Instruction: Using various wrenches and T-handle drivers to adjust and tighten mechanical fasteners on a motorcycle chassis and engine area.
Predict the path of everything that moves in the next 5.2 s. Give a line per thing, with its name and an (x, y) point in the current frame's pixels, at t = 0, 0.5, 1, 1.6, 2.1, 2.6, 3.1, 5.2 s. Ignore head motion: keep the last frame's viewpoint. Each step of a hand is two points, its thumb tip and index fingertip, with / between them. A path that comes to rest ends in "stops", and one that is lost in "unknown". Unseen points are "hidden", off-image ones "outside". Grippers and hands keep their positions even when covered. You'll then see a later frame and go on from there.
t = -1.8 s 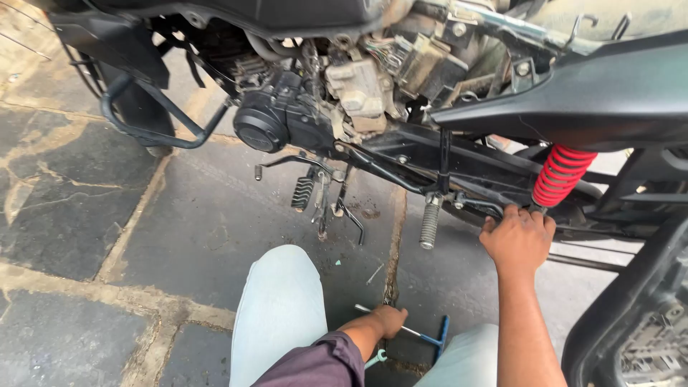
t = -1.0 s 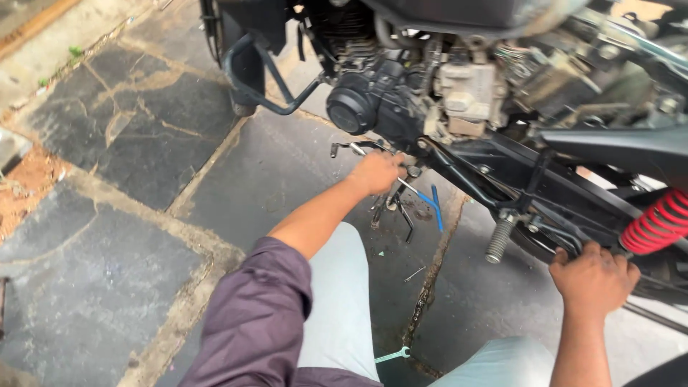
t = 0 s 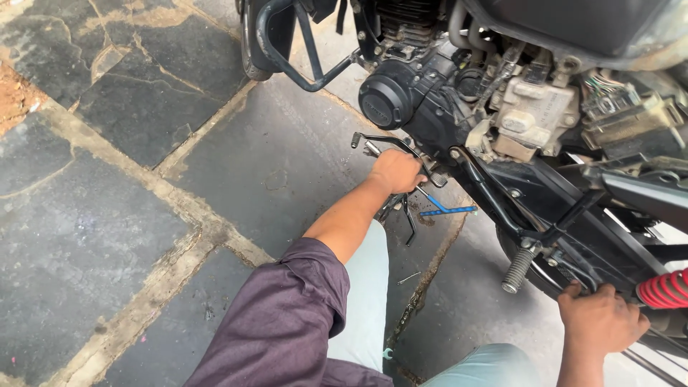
T-handle socket wrench with blue handle: (416, 187) (429, 192) (423, 188) (458, 193) (448, 250) (442, 294) stops
left hand: (424, 179)/(413, 168) (427, 178)/(414, 167) (422, 174)/(415, 162) (469, 185)/(451, 167) (438, 251)/(433, 237) (442, 274)/(441, 275) (477, 248)/(478, 249) (548, 72)/(548, 60)
right hand: (581, 295)/(597, 306) (578, 291)/(593, 304) (575, 287)/(592, 301) (576, 289)/(589, 301) (580, 287)/(595, 298) (581, 282)/(599, 291) (581, 281)/(599, 293) (597, 281)/(632, 281)

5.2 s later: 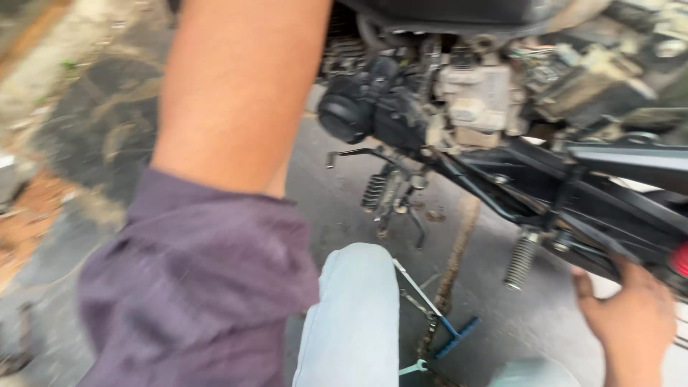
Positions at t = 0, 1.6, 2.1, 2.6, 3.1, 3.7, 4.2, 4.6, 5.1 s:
T-handle socket wrench with blue handle: (428, 301) (436, 242) (513, 223) (492, 239) (479, 225) (478, 214) (464, 211) (461, 201) (475, 213)
left hand: (459, 44)/(455, 31) (465, 20)/outside (408, 120)/(434, 77) (386, 118)/(429, 92) (380, 102)/(428, 88) (380, 104)/(427, 88) (379, 110)/(424, 88) (377, 103)/(427, 87) (371, 110)/(424, 88)
right hand: (586, 266)/(628, 260) (447, 259)/(448, 244) (510, 249)/(507, 236) (485, 255)/(491, 243) (481, 233)/(464, 221) (470, 226)/(475, 213) (472, 225)/(458, 212) (476, 208)/(457, 195) (469, 228)/(489, 212)

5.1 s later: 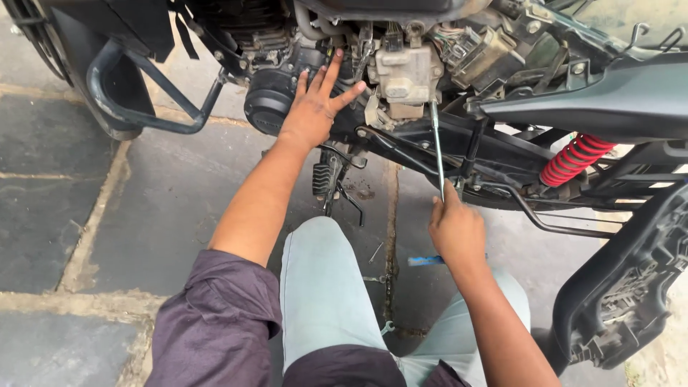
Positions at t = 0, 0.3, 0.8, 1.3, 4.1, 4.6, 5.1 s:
T-handle socket wrench with blue handle: (442, 185) (440, 182) (422, 181) (425, 179) (390, 277) stops
left hand: (316, 111)/(367, 83) (319, 112)/(367, 82) (322, 118)/(365, 82) (327, 122)/(365, 81) unknown
right hand: (437, 199)/(447, 181) (446, 188)/(425, 175) (422, 179)/(410, 181) (428, 175)/(416, 163) (593, 55)/(597, 44) (552, 68)/(551, 72) (392, 251)/(386, 247)

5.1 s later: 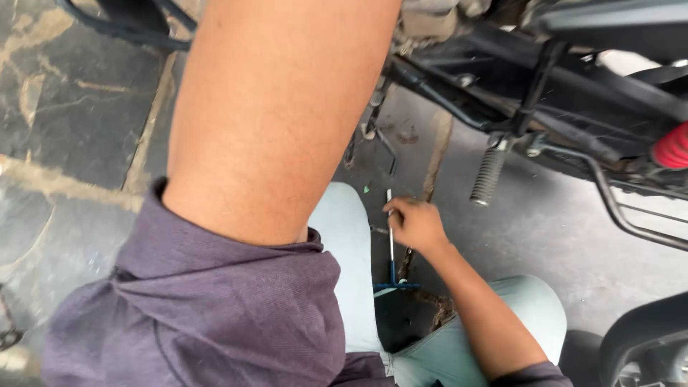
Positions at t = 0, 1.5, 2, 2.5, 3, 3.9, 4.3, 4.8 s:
T-handle socket wrench with blue handle: (391, 243) (410, 183) (407, 166) (401, 126) (413, 128) (410, 126) (402, 122) (453, 146)
right hand: (399, 219)/(393, 212) (410, 192)/(417, 189) (403, 200)/(417, 195) (401, 155)/(403, 152) (424, 161)/(424, 156) (416, 159)/(419, 151) (408, 151)/(414, 148) (457, 182)/(458, 178)

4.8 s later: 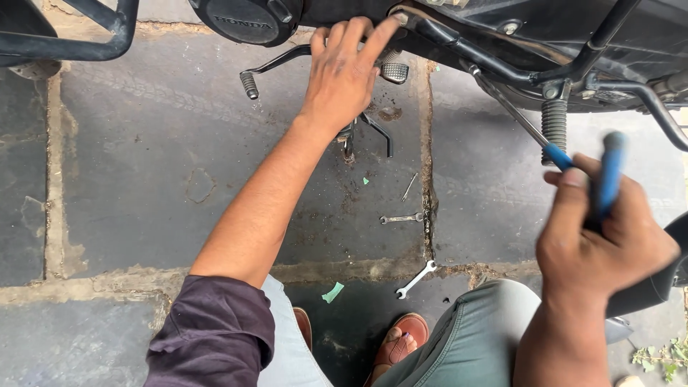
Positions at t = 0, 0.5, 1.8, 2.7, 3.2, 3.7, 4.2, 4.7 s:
T-handle socket wrench with blue handle: (529, 127) (566, 124) (510, 151) (493, 145) (497, 144) (505, 138) (502, 136) (477, 166)
left hand: (372, 69)/(394, 17) (404, 76)/(405, 34) (409, 80)/(396, 62) (411, 82)/(398, 63) (414, 80)/(401, 61) (416, 77)/(401, 62) (416, 81)/(402, 65) (412, 78)/(397, 61)
right hand: (581, 168)/(576, 162) (572, 201)/(564, 194) (529, 226)/(525, 187) (474, 208)/(480, 194) (469, 215)/(470, 226) (475, 205)/(480, 224) (468, 207)/(478, 213) (479, 223)/(484, 197)

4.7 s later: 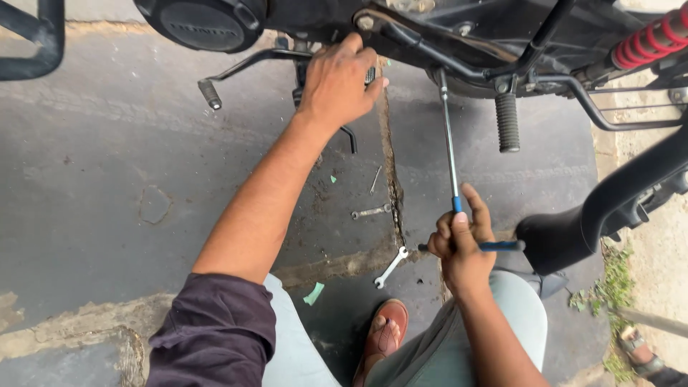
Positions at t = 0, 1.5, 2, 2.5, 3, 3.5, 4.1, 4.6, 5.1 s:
T-handle socket wrench with blue handle: (451, 167) (457, 161) (454, 159) (452, 163) (466, 164) (464, 168) (454, 171) stops
left hand: (386, 86)/(369, 70) (383, 103)/(385, 86) (379, 102)/(381, 92) (433, 134)/(421, 112) (559, 249)/(511, 252) (480, 164)/(473, 173) (461, 154)/(458, 164) (460, 152)/(462, 160) (457, 141)/(465, 149)
right hand: (459, 220)/(460, 195) (477, 198)/(457, 179) (459, 200)/(453, 176) (453, 200)/(452, 182) (459, 220)/(466, 195) (450, 215)/(468, 187) (434, 241)/(476, 182) (466, 229)/(487, 212) (466, 228)/(476, 205)

